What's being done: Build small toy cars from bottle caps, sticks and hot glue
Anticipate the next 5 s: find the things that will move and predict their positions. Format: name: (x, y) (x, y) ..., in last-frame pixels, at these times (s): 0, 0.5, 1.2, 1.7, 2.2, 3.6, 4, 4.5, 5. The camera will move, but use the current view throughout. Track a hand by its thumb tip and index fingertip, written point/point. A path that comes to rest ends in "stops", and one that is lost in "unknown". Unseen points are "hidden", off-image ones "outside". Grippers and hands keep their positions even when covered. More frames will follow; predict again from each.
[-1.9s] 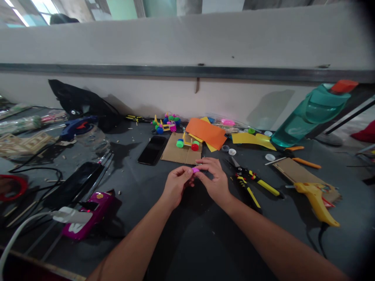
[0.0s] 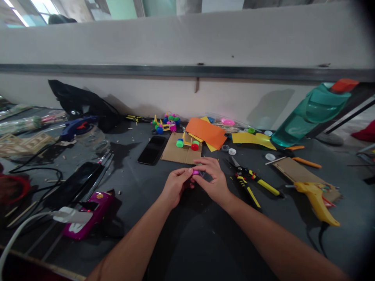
right hand: (195, 175)/(193, 170) (197, 171)/(196, 169) (199, 171)/(197, 167) (198, 172)/(194, 167) (196, 173)/(194, 169) (195, 174)/(195, 169) (197, 171)/(196, 170) (197, 169)/(195, 178) (198, 167)/(195, 176)

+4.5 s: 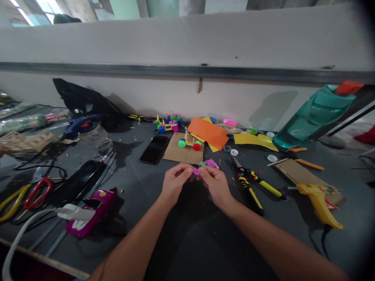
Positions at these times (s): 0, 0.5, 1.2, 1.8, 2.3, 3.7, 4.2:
small pink-purple plastic piece: (196, 171) (194, 169) (183, 159) (187, 162) (190, 165) (184, 161) (185, 162)
yellow hot glue gun: (316, 198) (316, 198) (316, 198) (314, 194) hidden (212, 164) (212, 165)
left hand: (193, 169)/(195, 170) (196, 171)/(196, 168) (185, 161)/(183, 159) (189, 163)/(186, 161) (189, 165)/(190, 162) (183, 161)/(184, 160) (183, 162)/(185, 161)
right hand: (199, 168)/(198, 178) (201, 166)/(197, 175) (292, 142)/(285, 138) (309, 196)/(326, 201) unknown

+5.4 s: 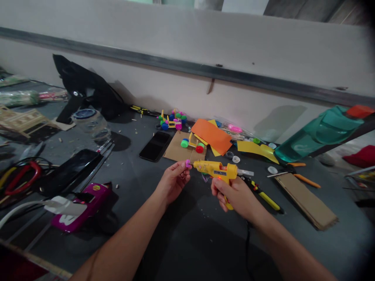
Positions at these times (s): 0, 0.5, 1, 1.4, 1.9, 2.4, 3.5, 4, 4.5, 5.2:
small pink-purple plastic piece: (188, 164) (188, 164) (188, 164) (188, 163) (188, 164) (191, 165) (192, 168) (191, 169) (193, 170) (229, 156)
yellow hot glue gun: (218, 172) (219, 171) (219, 171) (218, 171) (221, 167) (243, 158) (311, 205) stops
left hand: (187, 163)/(188, 163) (188, 164)/(188, 164) (187, 164)/(189, 163) (187, 164)/(189, 162) (187, 163)/(187, 163) (190, 166)/(190, 165) (192, 170)/(191, 166) (191, 170)/(193, 165) (193, 170)/(195, 165) (192, 163)/(191, 160)
right hand: (212, 179)/(216, 189) (213, 178)/(217, 189) (213, 178)/(217, 189) (212, 179)/(215, 190) (220, 170)/(218, 182) (253, 163)/(254, 178) (300, 201)/(312, 201) (198, 172)/(191, 166) (195, 173)/(193, 169) (230, 159)/(229, 156)

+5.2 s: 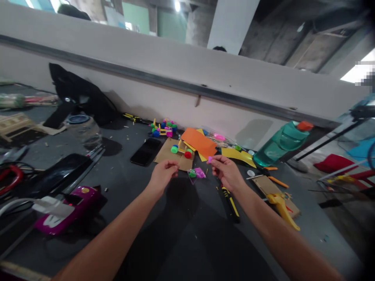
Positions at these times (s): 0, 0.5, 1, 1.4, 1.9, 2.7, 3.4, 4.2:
small pink-purple plastic piece: (210, 159) (188, 143) (184, 145) stops
left hand: (179, 166)/(178, 164) (182, 163)/(186, 156) (180, 165)/(187, 154) stops
right hand: (210, 161)/(211, 159) (188, 144)/(189, 143) (185, 146)/(185, 145) stops

